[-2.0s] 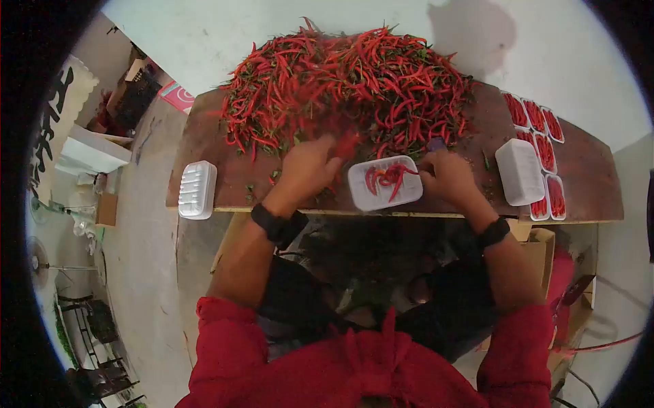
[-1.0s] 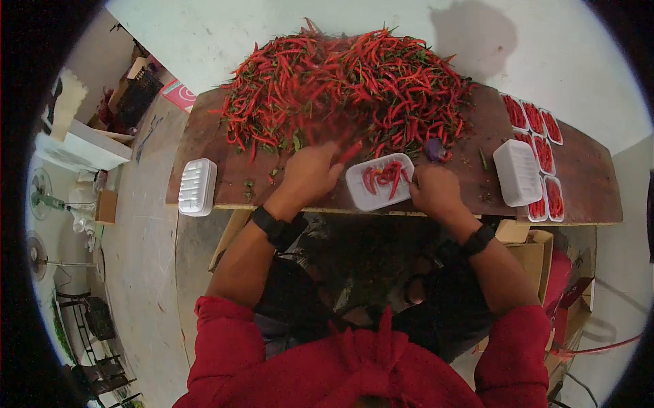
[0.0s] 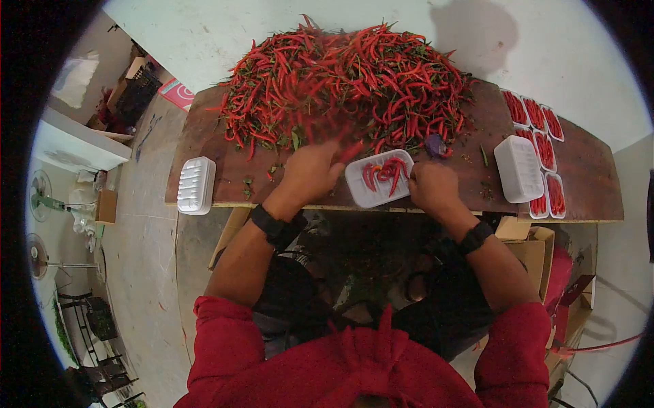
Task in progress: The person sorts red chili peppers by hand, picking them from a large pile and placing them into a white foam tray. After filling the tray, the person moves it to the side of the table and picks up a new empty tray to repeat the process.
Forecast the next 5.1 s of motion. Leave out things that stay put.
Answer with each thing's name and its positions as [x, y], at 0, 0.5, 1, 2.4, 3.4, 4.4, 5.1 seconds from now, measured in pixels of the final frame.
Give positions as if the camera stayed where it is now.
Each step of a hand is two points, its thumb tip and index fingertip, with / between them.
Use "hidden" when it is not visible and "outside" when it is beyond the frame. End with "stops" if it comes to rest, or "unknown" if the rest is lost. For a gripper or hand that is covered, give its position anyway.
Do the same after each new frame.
red chili pepper: [350, 152] [350, 154] [364, 212] [374, 205] [332, 179] hidden hidden
left hand: [340, 165]/[333, 155] [339, 168]/[333, 156] [351, 210]/[351, 205] [367, 210]/[368, 203] [318, 184]/[316, 184] [294, 165]/[289, 160] [305, 187]/[301, 181]
right hand: [413, 182]/[418, 179] [413, 181]/[419, 171] [373, 222]/[375, 213] [382, 198]/[376, 210] [362, 182]/[359, 186] [379, 188]/[379, 191] [369, 202]/[369, 202]

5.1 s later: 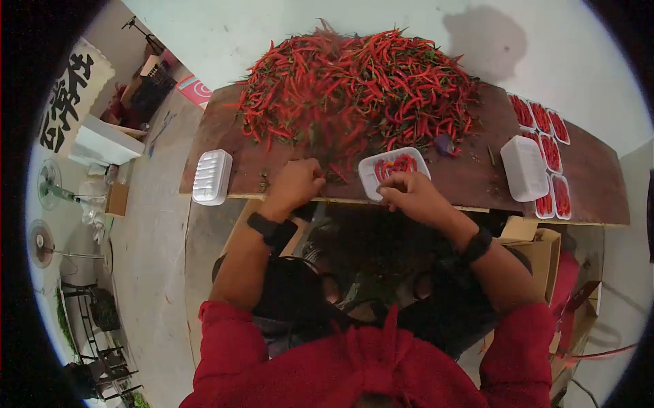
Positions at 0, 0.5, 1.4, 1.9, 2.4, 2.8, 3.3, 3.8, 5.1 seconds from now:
small red chili pepper: hidden [378, 205] [390, 212] [389, 211] [391, 213] [389, 214] [391, 212] [372, 169] hidden
left hand: [320, 179]/[316, 175] [369, 211]/[370, 199] [384, 220]/[383, 209] [382, 219]/[381, 212] [381, 218]/[383, 214] [382, 219]/[384, 219] [381, 221]/[386, 215] [366, 172]/[369, 165] [380, 178]/[377, 172]
right hand: [381, 194]/[381, 195] [386, 209]/[387, 204] [399, 215]/[395, 213] [397, 213]/[398, 207] [401, 212]/[400, 209] [396, 217]/[397, 211] [402, 211]/[401, 206] [400, 227]/[404, 223] [405, 223]/[407, 220]

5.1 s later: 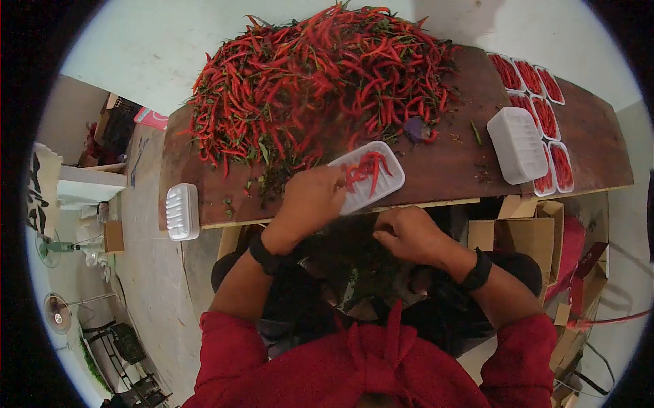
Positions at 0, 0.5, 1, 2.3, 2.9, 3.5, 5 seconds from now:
left hand: [343, 189]/[339, 182] [352, 197]/[345, 192] [355, 194]/[345, 192] [360, 193]/[349, 193] [358, 186]/[345, 187] [273, 155]/[270, 151] [277, 169]/[278, 166]
right hand: [379, 235]/[382, 229] [380, 241]/[383, 233] [380, 243]/[382, 235] [380, 245]/[381, 236] [378, 247]/[381, 239] [369, 254]/[366, 241] [315, 215]/[317, 206]

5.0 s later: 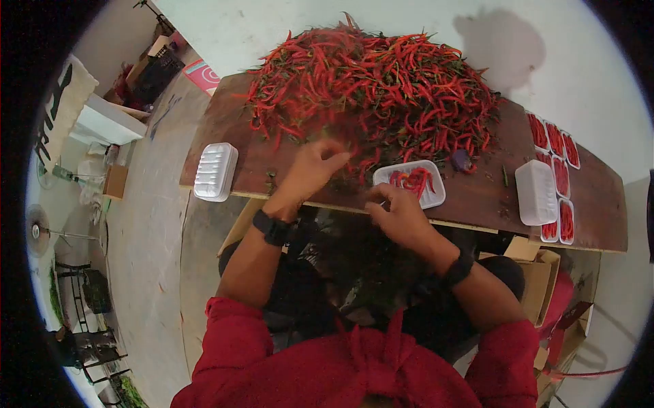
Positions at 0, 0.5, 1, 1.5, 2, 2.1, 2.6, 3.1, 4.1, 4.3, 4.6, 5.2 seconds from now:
red chili pepper: hidden hidden [380, 188] [411, 208] [415, 214] [413, 215] [417, 216] [408, 219] [433, 177] [433, 179] [432, 179] hidden
left hand: [345, 156]/[342, 155] [336, 145]/[336, 148] [379, 194]/[381, 185] [395, 220]/[388, 225] [399, 219]/[392, 216] [400, 220]/[394, 216] [393, 264]/[383, 264] [397, 224]/[391, 220] [401, 215]/[398, 211] [402, 214]/[398, 211] [400, 216]/[397, 212] [397, 219]/[392, 215]
right hand: [369, 207]/[370, 200] [364, 187]/[365, 179] [369, 204]/[370, 188] [408, 213]/[408, 208] [415, 218]/[418, 213] [417, 218]/[419, 213] [424, 222]/[419, 215] [417, 225]/[414, 217] [439, 188]/[441, 172] [437, 189]/[441, 176] [435, 184]/[440, 179] [431, 182]/[440, 184]

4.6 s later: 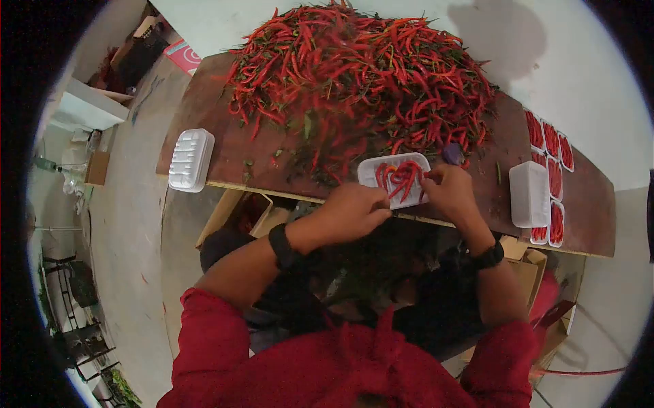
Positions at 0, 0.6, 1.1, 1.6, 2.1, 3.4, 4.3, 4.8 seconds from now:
left hand: [386, 214]/[382, 209] [383, 217]/[377, 213] [382, 220]/[378, 214] [381, 222]/[376, 215] [380, 222]/[376, 216] [332, 155]/[327, 146] [330, 159]/[334, 147] [335, 162]/[333, 146]
right hand: [425, 180]/[431, 175] [421, 177]/[431, 180] [418, 178]/[428, 180] [417, 177]/[429, 180] [420, 176]/[429, 179] [432, 175]/[440, 173] [449, 173]/[456, 173] [439, 174]/[446, 175]

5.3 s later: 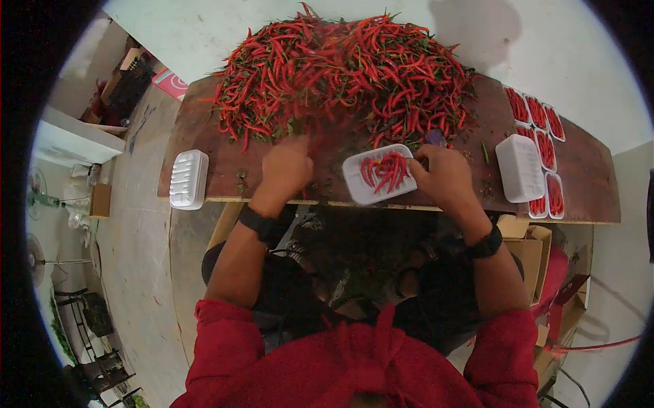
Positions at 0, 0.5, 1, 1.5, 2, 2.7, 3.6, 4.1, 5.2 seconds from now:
thin red chili pepper: hidden hidden [355, 181] [366, 197] [385, 184] hidden hidden hidden hidden
left hand: [302, 157]/[305, 141] [299, 149]/[298, 137] [353, 170]/[351, 167] [360, 200]/[360, 195] [357, 184]/[353, 175] [370, 171]/[365, 162] [372, 159]/[370, 152] [373, 160]/[372, 153] [364, 161]/[365, 153]
right hand: [409, 162]/[418, 162] [412, 160]/[422, 159] [370, 197]/[369, 190] [375, 199]/[376, 194] [386, 189]/[388, 184] [411, 178]/[413, 175] stops

